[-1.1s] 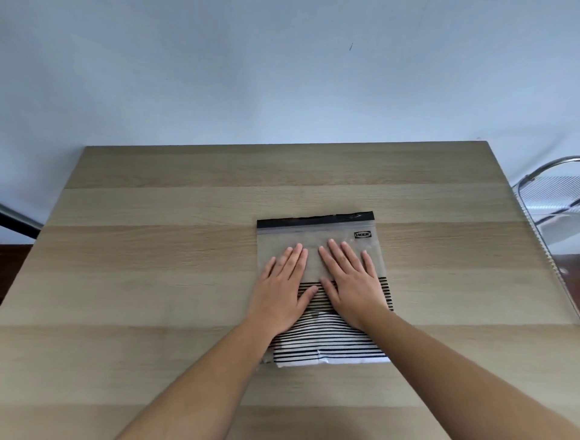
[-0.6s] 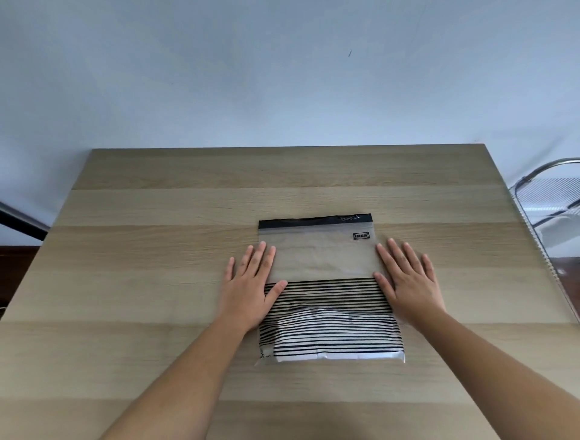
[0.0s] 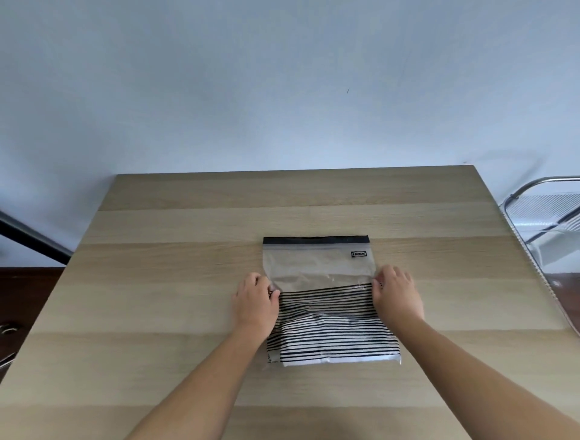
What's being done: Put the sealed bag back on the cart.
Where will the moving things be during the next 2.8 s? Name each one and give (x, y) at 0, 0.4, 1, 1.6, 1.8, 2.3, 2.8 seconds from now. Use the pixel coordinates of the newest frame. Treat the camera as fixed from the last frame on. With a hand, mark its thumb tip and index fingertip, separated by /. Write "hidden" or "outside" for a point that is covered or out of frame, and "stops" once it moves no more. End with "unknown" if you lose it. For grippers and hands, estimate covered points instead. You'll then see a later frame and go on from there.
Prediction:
striped IKEA zip bag: (326, 298) (323, 293) (355, 278) (542, 226) outside outside outside
left hand: (277, 286)/(271, 288) (276, 298)/(278, 264) (303, 283)/(303, 238) (474, 246)/(480, 182) (555, 253)/(564, 198) (579, 291)/(572, 247) (573, 291)/(548, 270)
right hand: (374, 278)/(375, 279) (369, 290)/(357, 275) (397, 297)/(402, 253) outside outside outside outside

